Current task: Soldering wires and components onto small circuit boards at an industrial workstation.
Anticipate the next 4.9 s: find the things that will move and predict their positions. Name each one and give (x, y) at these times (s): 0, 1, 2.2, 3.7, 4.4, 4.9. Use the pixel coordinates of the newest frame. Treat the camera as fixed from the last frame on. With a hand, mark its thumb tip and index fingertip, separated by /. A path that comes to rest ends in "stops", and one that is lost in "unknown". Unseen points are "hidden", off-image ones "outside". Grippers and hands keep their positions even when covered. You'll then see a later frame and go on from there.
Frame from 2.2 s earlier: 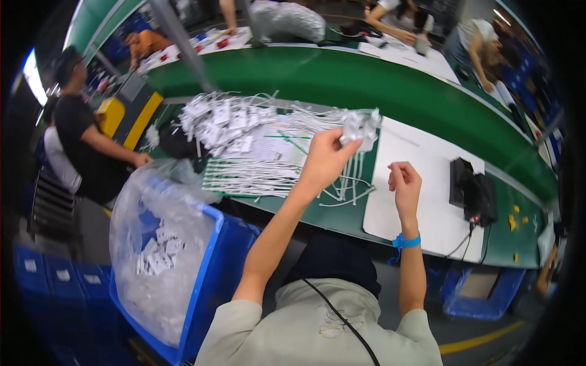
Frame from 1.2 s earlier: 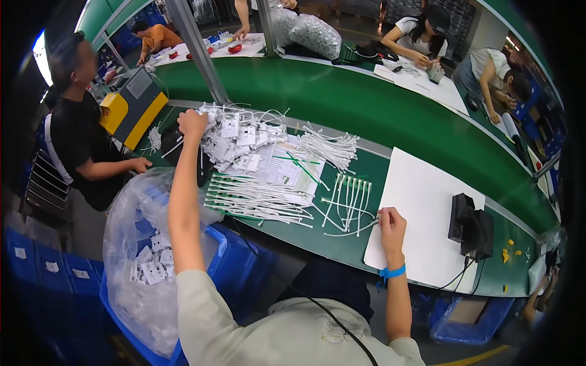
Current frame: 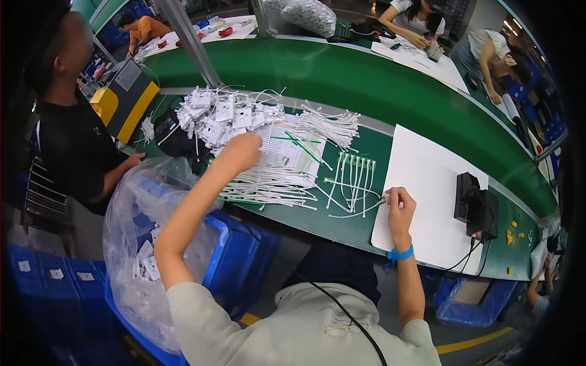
white plastic housing: hidden (148, 248) (140, 211) (239, 155) (312, 192) (313, 186)
small green circuit board with white cable: hidden hidden (287, 134) (300, 113) (319, 173) (315, 168)
left hand: (258, 152)/(256, 147) (147, 257)/(141, 257) (133, 215)/(124, 214) (228, 155)/(224, 151) (317, 184)/(319, 173) (314, 178)/(315, 167)
right hand: (389, 188)/(385, 192) (300, 130)/(307, 129) (289, 137)/(291, 134) (306, 112)/(305, 99) (326, 174)/(330, 167) (321, 170)/(322, 163)

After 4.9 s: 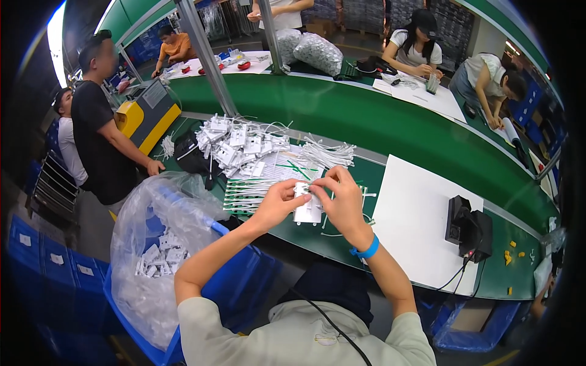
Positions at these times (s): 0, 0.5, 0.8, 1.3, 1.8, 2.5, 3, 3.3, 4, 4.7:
white plastic housing: (308, 205) (291, 188) (298, 196) (312, 212) (392, 222) (393, 220) (387, 220) stops
small green circuit board with white cable: (309, 188) (306, 187) (313, 195) (329, 215) (399, 230) (397, 224) stops
left hand: (308, 196)/(309, 188) (296, 182)/(297, 177) (303, 189)/(305, 185) (325, 207)/(324, 204) (402, 225)/(401, 214) (395, 221)/(398, 204) (383, 238)/(392, 224) stops
right hand: (313, 189)/(315, 184) (318, 197)/(317, 188) (325, 208)/(325, 205) (332, 235)/(333, 231) (410, 226)/(404, 224) (396, 220)/(399, 229) (417, 223)/(415, 223) (451, 218)/(460, 220) (467, 211)/(466, 215) (469, 211)/(469, 215)

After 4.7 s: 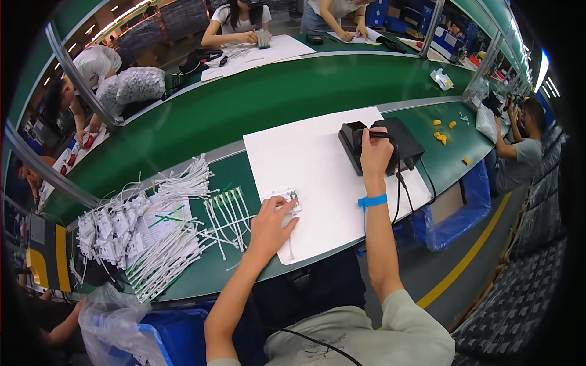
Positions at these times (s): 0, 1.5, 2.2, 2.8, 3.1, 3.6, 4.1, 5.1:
black soldering iron: (376, 135) (377, 138) (378, 147) (378, 162) (378, 160) stops
left hand: (294, 219)/(294, 202) (365, 176)/(358, 164) (360, 186)/(356, 165) (360, 196)/(356, 173) stops
right hand: (367, 129)/(371, 132) (365, 130)/(368, 136) (367, 142)/(370, 141) (368, 154)/(373, 151) (367, 152)/(372, 151) (366, 147)/(370, 148) stops

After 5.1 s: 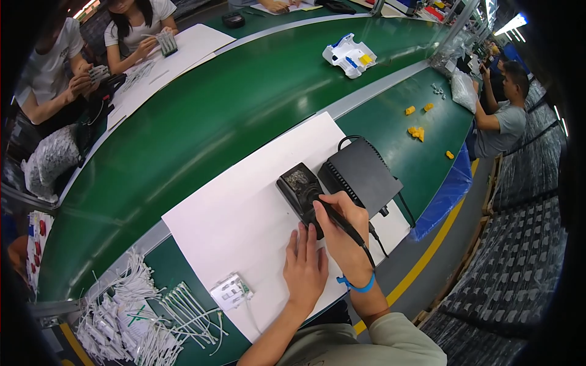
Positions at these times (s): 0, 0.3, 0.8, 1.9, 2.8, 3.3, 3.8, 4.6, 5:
black soldering iron: (336, 217) (335, 217) (335, 215) (341, 221) (335, 214) (375, 247) (358, 221) (289, 239) (293, 247)
right hand: (319, 204)/(324, 201) (318, 203)/(323, 200) (317, 201)/(323, 200) (322, 205)/(328, 204) (319, 202)/(325, 200) (373, 238)/(375, 237) (363, 231)/(370, 217) (286, 235)/(287, 236) (288, 245)/(295, 243)

